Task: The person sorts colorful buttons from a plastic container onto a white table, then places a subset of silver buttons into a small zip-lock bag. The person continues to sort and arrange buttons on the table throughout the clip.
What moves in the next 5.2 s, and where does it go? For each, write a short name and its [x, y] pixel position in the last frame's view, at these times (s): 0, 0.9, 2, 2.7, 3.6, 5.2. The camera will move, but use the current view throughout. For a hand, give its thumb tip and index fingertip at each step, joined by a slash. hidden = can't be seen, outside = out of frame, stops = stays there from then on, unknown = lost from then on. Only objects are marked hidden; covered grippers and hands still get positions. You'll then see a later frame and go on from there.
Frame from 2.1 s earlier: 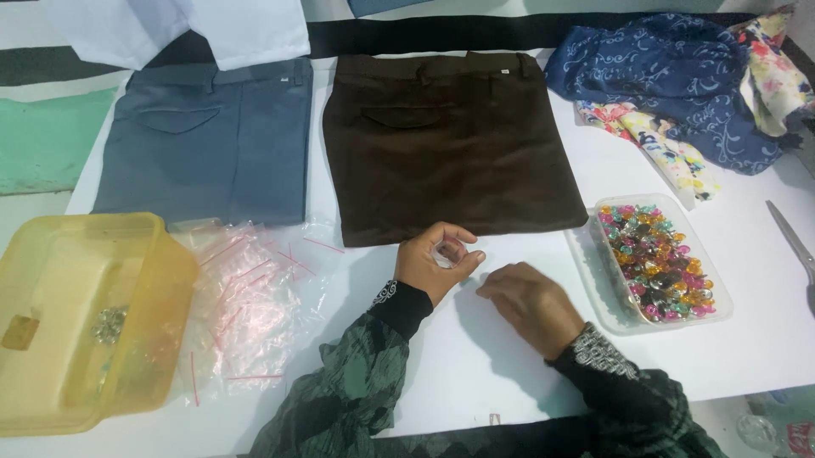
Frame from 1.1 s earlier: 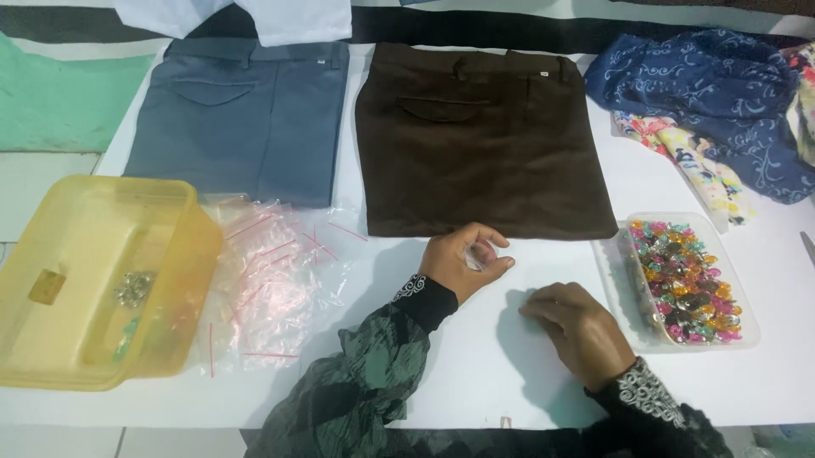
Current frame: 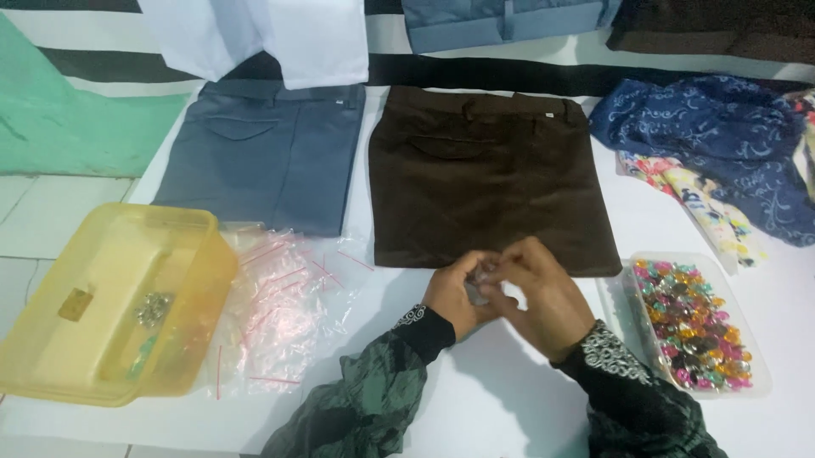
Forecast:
small zip-lock bag of buttons: [479, 286] [510, 261] [502, 286] [499, 266] [503, 275] [510, 263]
left hand: [501, 299]/[505, 263] [511, 275]/[506, 261] [495, 262]/[509, 268] [492, 252]/[496, 255] [507, 264]/[499, 258] [490, 254]/[495, 250]
right hand: [486, 289]/[492, 281] [534, 247]/[524, 252] [521, 268]/[523, 268] [506, 279]/[509, 263] [507, 278]/[510, 274] [508, 270]/[509, 270]

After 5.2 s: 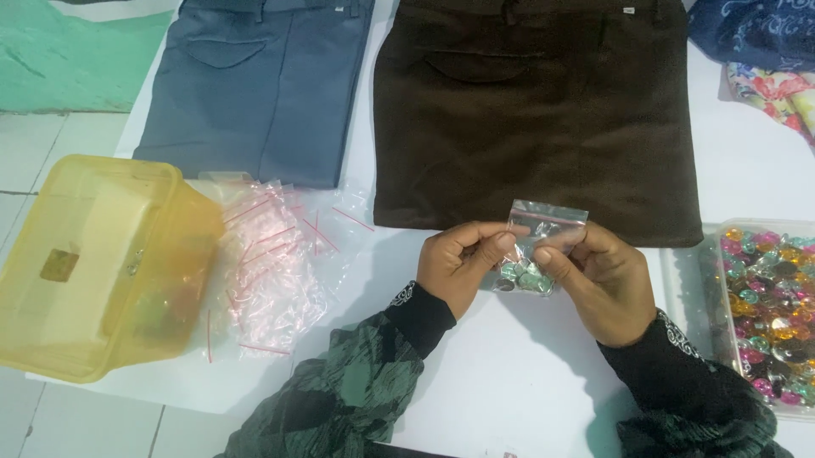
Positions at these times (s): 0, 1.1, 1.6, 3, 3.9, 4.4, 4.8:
small zip-lock bag of buttons: [540, 248] [378, 324] outside hidden hidden hidden hidden
left hand: [512, 238]/[521, 230] [368, 371]/[373, 299] outside [344, 387]/[371, 317] [772, 318]/[793, 311] outside outside

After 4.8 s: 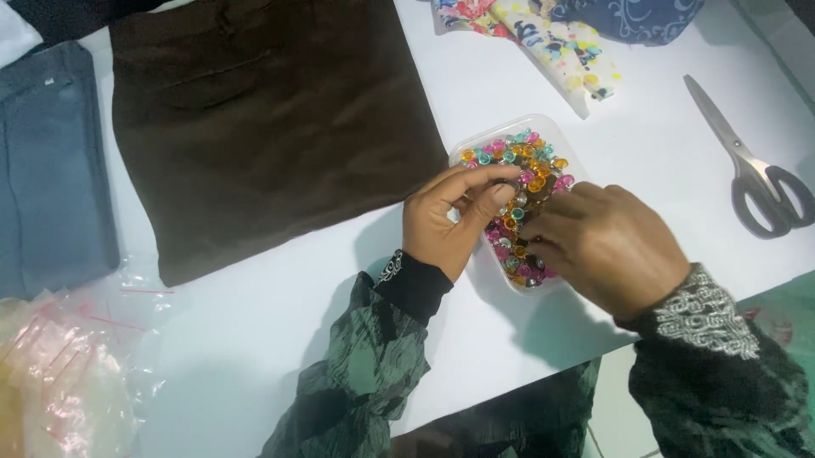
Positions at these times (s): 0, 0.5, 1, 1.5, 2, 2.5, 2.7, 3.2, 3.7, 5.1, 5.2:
dark round button: hidden hidden hidden hidden hidden hidden hidden hidden [529, 174] [493, 205] [492, 209]
left hand: [508, 191]/[515, 173] [506, 189]/[519, 176] [500, 188]/[516, 179] [450, 163]/[468, 145] [459, 163]/[486, 144] [461, 165]/[490, 145] [463, 164]/[491, 144] [462, 165]/[487, 143] [480, 171]/[506, 147] [488, 175]/[509, 147] [490, 178]/[509, 147]
right hand: [529, 244]/[524, 237] [525, 241]/[524, 227] [528, 209]/[526, 186] [496, 241]/[494, 225] [549, 200]/[538, 186] [532, 203]/[523, 187] [515, 201]/[502, 189] [522, 210]/[509, 190] [528, 186]/[522, 158] [527, 192]/[533, 172] [523, 183]/[524, 165]

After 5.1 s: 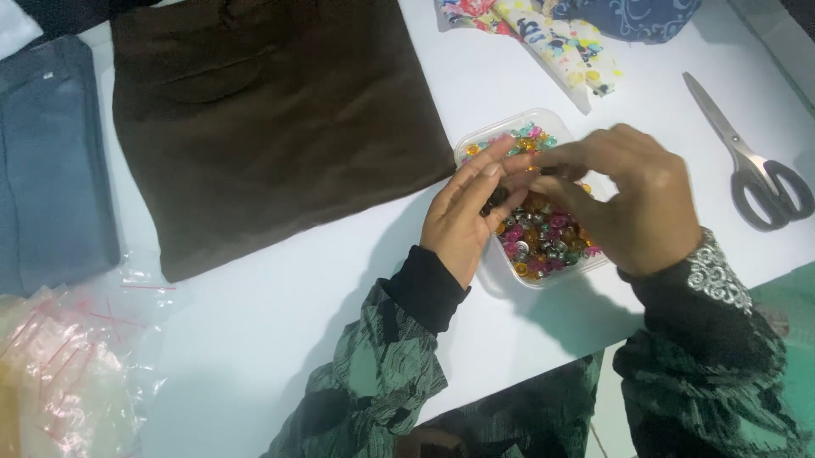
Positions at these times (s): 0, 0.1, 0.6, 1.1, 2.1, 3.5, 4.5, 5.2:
dark round button: [497, 197] [496, 201] [494, 185] [490, 185] [482, 176] [489, 177] [485, 174] [502, 179]
left hand: [493, 167]/[512, 140] [495, 170]/[512, 141] [490, 182]/[494, 138] [484, 183]/[485, 136] [473, 175]/[477, 133] [476, 164]/[491, 134] [469, 166]/[480, 126] [489, 166]/[503, 134]
right hand: [531, 184]/[537, 164] [527, 175]/[528, 157] [542, 203]/[509, 175] [564, 209]/[540, 195] [564, 186]/[527, 188] [552, 119]/[530, 115] [542, 177]/[517, 176] [551, 186]/[530, 174]

